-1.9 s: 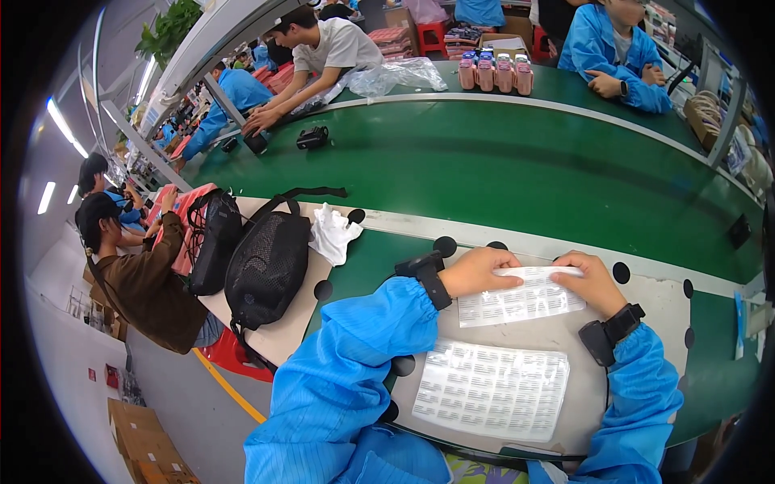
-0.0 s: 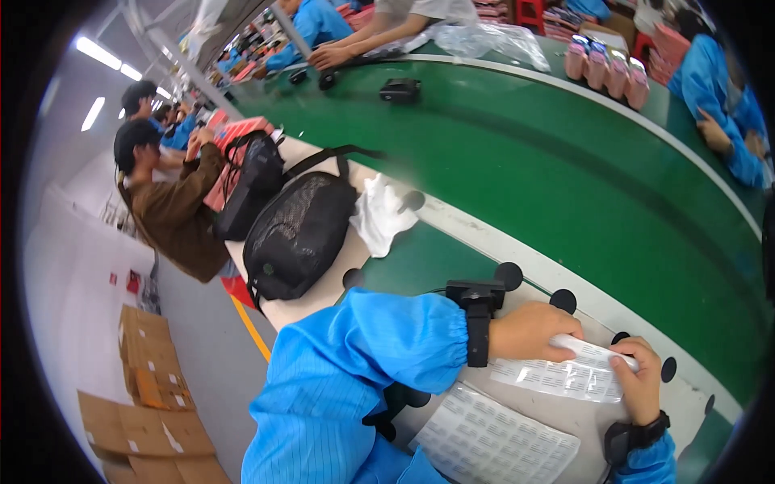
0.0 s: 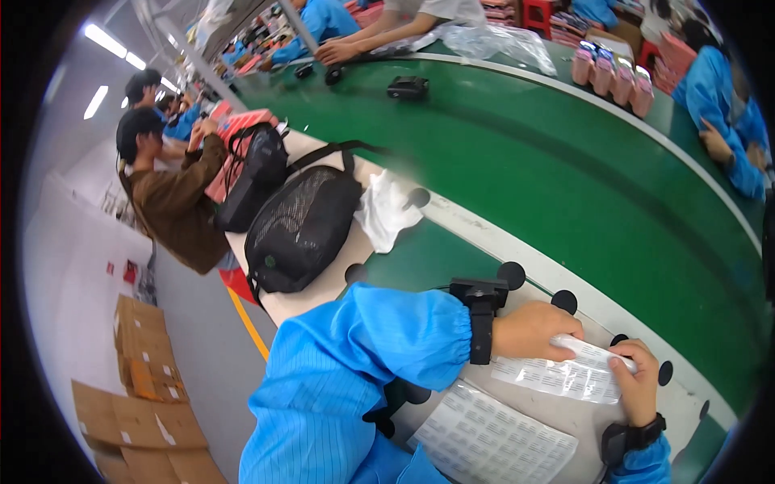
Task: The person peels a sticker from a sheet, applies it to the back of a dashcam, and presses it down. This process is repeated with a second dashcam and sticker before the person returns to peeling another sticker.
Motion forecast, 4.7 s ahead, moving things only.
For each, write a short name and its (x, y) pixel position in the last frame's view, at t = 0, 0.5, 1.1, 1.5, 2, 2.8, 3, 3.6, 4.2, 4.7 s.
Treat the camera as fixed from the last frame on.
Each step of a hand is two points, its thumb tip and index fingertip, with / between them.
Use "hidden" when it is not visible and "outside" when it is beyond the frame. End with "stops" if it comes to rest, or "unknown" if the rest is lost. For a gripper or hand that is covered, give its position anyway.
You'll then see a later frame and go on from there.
narrow white sticker sheet: (559, 371) (564, 372) (576, 361) (608, 347) (631, 339) (613, 355) (600, 353) (567, 312) (584, 291) (588, 284)
left hand: (566, 358)/(572, 341) (574, 356)/(580, 340) (588, 345)/(591, 327) (618, 323)/(613, 311) (635, 310)/(628, 300) (622, 318)/(615, 310) (613, 320)/(608, 313) (568, 298)/(568, 276) (533, 260)/(556, 215) (546, 244)/(562, 215)
right hand: (610, 366)/(612, 356) (621, 358)/(620, 352) (626, 351)/(628, 339) (643, 335)/(643, 326) (666, 314)/(665, 300) (650, 332)/(645, 319) (640, 341)/(638, 324) (619, 319)/(621, 297) (623, 302)/(621, 293) (628, 297)/(628, 288)

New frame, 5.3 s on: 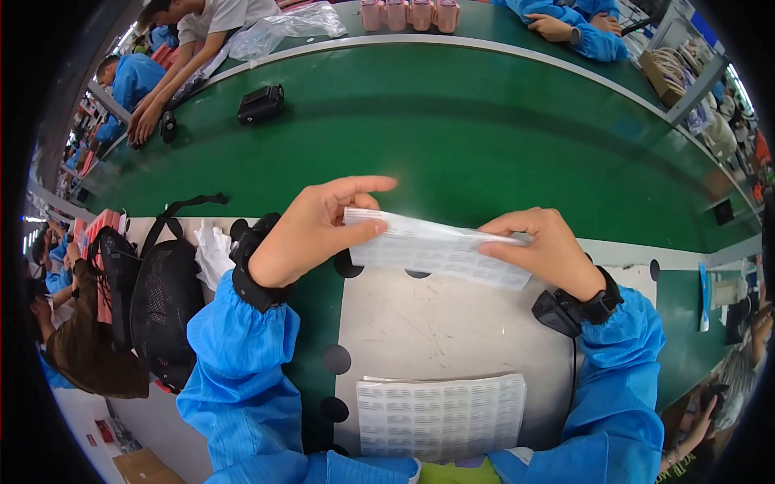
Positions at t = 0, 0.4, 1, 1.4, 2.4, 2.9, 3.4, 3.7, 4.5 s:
narrow white sticker sheet: (436, 248) (444, 250) (455, 268) (461, 281) (491, 280) (494, 288) (494, 319) stops
black dashcam: (260, 105) (260, 105) (260, 105) (260, 105) (260, 105) (260, 105) (260, 105) (329, 85) (490, 238)
small clear sticker: hidden hidden hidden hidden hidden (445, 249) (486, 219) (496, 222) (580, 117)
left hand: (386, 228)/(390, 189) (411, 245)/(408, 228) (419, 243)/(415, 239) (425, 253)/(420, 223) (454, 261)/(459, 247) (455, 264)/(456, 243) (351, 129)/(310, 85) (355, 99)/(330, 67) (485, 211)/(505, 195)
right hand: (487, 246)/(484, 226) (485, 262)/(484, 238) (485, 263)/(488, 251) (482, 272)/(483, 265) (481, 245)/(479, 229) (468, 253)/(467, 246) (516, 221)/(515, 222) (522, 222)/(521, 224) (503, 264)/(574, 141)

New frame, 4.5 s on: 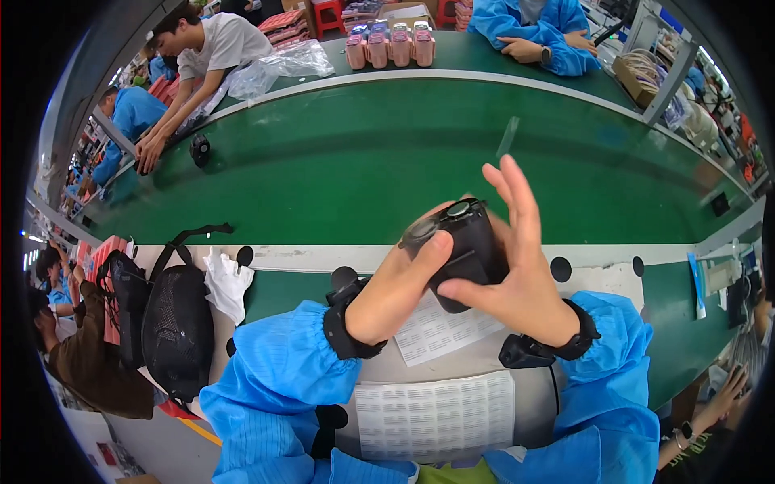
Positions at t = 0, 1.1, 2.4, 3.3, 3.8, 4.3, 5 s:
narrow white sticker sheet: (454, 327) (454, 327) (454, 327) (454, 327) (454, 327) (466, 288) (432, 265)
black dashcam: (460, 252) (413, 236) (426, 230) (444, 235) (452, 231) (545, 179) (545, 179)
small clear sticker: (507, 137) (464, 269) (464, 261) (466, 262) hidden hidden hidden
left hand: (435, 223)/(462, 211) (442, 282)/(404, 200) (453, 281)/(405, 211) (427, 250)/(417, 205) (444, 244)/(430, 208) (432, 294)/(424, 283) (398, 242)/(396, 232)
right hand: (457, 266)/(505, 157) (486, 272)/(494, 265) (483, 267)/(488, 261) (476, 251)/(468, 189) (475, 234)/(467, 190) (511, 196)/(525, 136) (468, 263)/(469, 253)

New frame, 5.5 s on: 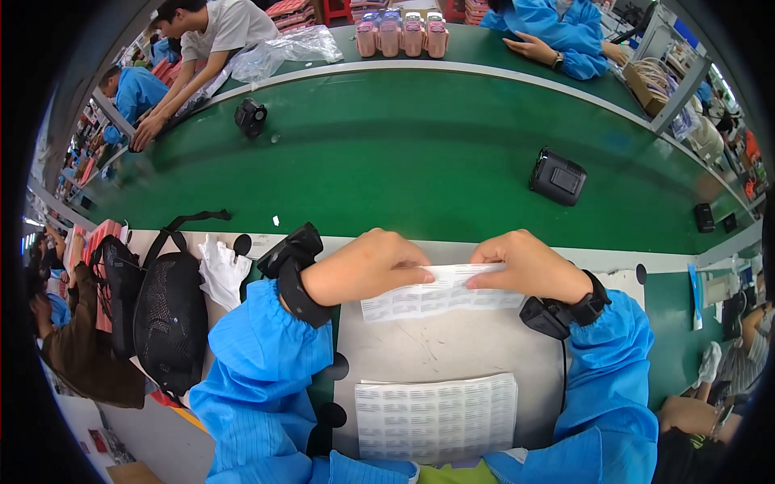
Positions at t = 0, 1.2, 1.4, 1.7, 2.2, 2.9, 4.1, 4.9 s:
narrow white sticker sheet: (438, 292) (441, 269) (440, 262) (439, 262) (446, 269) (466, 270) (470, 315) (470, 315)
black dashcam: (251, 117) (251, 117) (251, 117) (251, 117) (251, 117) (251, 117) (295, 98) (480, 201)
small clear sticker: hidden hidden hidden hidden (451, 182) (445, 198) (470, 224) (497, 258)
left hand: (427, 285)/(427, 270) (434, 251)/(430, 241) (432, 248)/(431, 237) (434, 246)/(435, 232) (438, 257)/(439, 236) (438, 251)/(434, 243) (314, 96)/(292, 90) (435, 229)/(437, 184)
right hand: (469, 288)/(471, 275) (471, 249)/(473, 239) (470, 237)/(471, 224) (472, 232)/(473, 220) (471, 249)/(464, 195) (465, 260)/(460, 203) (488, 229)/(490, 222) (520, 271)/(523, 232)

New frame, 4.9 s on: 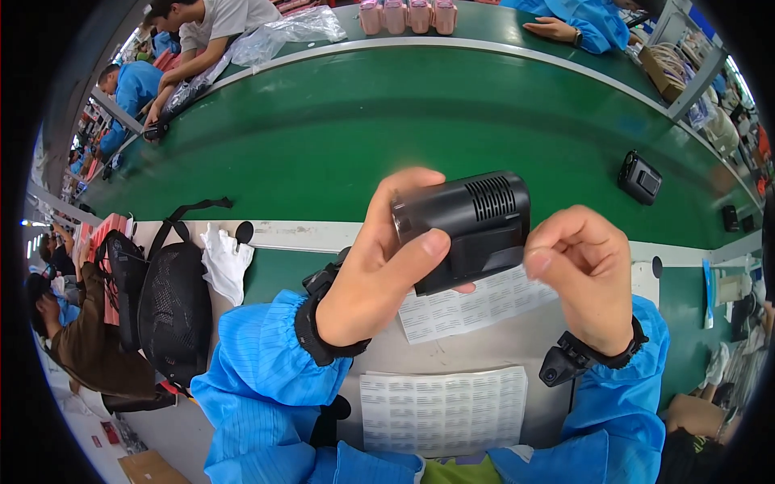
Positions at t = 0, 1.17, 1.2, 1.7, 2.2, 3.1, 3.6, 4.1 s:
narrow white sticker sheet: (475, 305) (475, 305) (475, 305) (475, 305) (475, 305) (475, 305) (423, 333) (441, 353)
black dashcam: (464, 230) (467, 233) (466, 232) (400, 236) (385, 295) (550, 123) (584, 205) (584, 205)
left hand: (432, 225)/(437, 172) (478, 289)/(449, 189) (478, 288)/(450, 188) (474, 273)/(443, 187) (491, 270)/(473, 200) (450, 283)/(432, 231) (400, 273)/(399, 257) (422, 294)/(420, 280)
right hand: (529, 274)/(534, 229) (515, 280)/(531, 271) (514, 278)/(530, 270) (514, 268)/(526, 262) (498, 264)/(524, 167) (567, 120)/(573, 106) (529, 259)/(524, 206) (471, 293)/(470, 258)

